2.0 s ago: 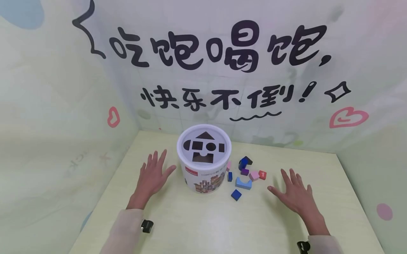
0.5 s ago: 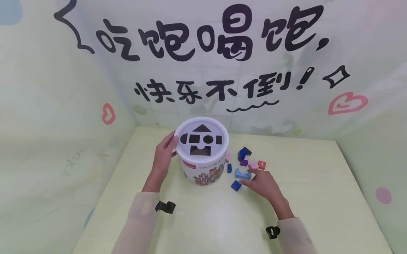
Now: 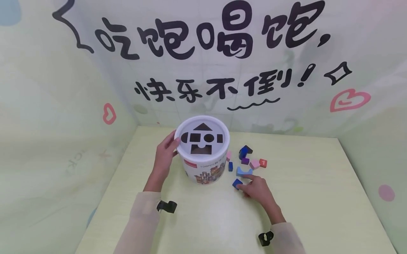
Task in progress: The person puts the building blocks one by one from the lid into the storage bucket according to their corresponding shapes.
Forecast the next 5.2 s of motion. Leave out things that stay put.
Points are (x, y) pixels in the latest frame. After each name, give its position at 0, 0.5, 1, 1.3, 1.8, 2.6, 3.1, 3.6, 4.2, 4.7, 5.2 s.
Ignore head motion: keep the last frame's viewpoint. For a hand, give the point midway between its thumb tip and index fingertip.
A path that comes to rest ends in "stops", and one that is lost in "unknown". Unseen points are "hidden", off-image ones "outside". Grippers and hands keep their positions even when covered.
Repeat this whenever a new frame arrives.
blue cube block: (237, 184) (237, 184) (238, 184) (239, 183) (241, 168) (240, 150) (234, 143) (222, 137) (209, 133) (201, 134) (197, 135)
right hand: (233, 182) (231, 184) (232, 185) (233, 183) (235, 168) (233, 152) (226, 147) (214, 140) (202, 135) (195, 136) (189, 138)

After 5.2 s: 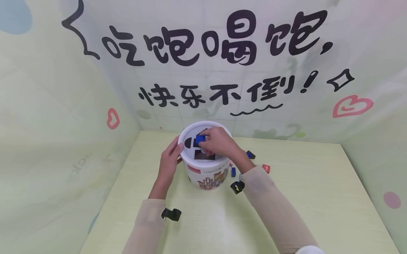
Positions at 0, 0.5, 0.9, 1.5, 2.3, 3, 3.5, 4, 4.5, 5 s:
right hand: (193, 143) (191, 143) (192, 141) (202, 136) (218, 133) (227, 138) (228, 145) (228, 153) (227, 159) (226, 165)

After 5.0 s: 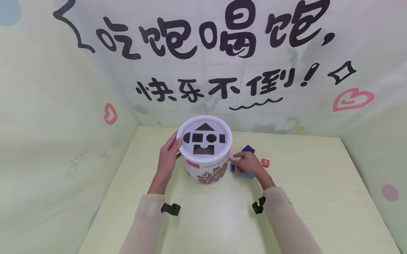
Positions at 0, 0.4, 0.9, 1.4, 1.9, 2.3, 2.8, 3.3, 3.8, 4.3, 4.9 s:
small blue rectangular block: (233, 167) (233, 167) (233, 166) (233, 165) (233, 163) (234, 157) (235, 152) (236, 145) (237, 137) (235, 132) (225, 132)
right hand: (225, 160) (226, 164) (226, 165) (226, 165) (226, 165) (227, 158) (229, 152) (230, 146) (231, 138) (229, 133) (219, 133)

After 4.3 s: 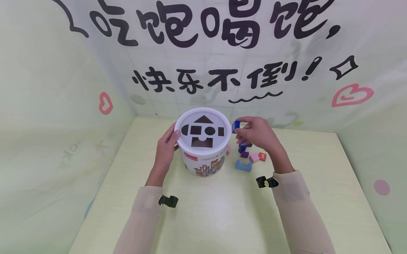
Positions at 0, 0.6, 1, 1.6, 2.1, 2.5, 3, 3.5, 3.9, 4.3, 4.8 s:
small blue rectangular block: (236, 126) (225, 126) (222, 129) hidden hidden hidden hidden hidden hidden hidden hidden
right hand: (229, 127) (219, 127) (215, 127) (217, 128) (225, 129) (236, 133) (247, 139) (243, 147) (242, 146) (238, 144) (237, 144)

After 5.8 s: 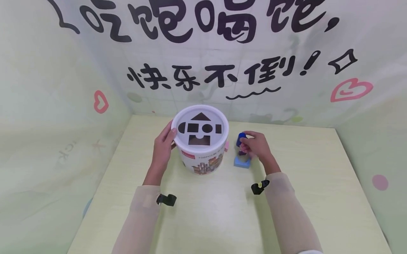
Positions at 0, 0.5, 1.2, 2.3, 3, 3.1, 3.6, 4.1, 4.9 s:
blue cylinder block: (241, 139) (241, 130) (238, 116) (211, 119) (207, 124) hidden hidden hidden hidden
right hand: (235, 136) (235, 126) (233, 111) (205, 116) (203, 116) (205, 116) (213, 115) (226, 116) (236, 132)

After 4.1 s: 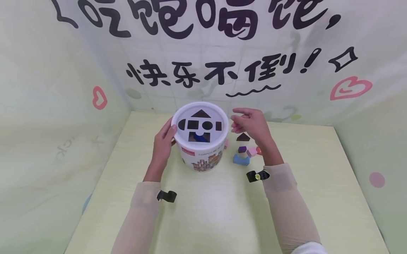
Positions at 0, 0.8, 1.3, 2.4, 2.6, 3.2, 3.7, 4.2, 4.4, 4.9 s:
purple cube block: (242, 150) (242, 150) (242, 150) (241, 150) (241, 150) (239, 151) (240, 150) (241, 147) (242, 144) (243, 137)
right hand: (226, 114) (236, 130) (236, 139) (237, 146) (237, 146) (233, 151) (233, 152) (234, 146) (234, 144) (237, 136)

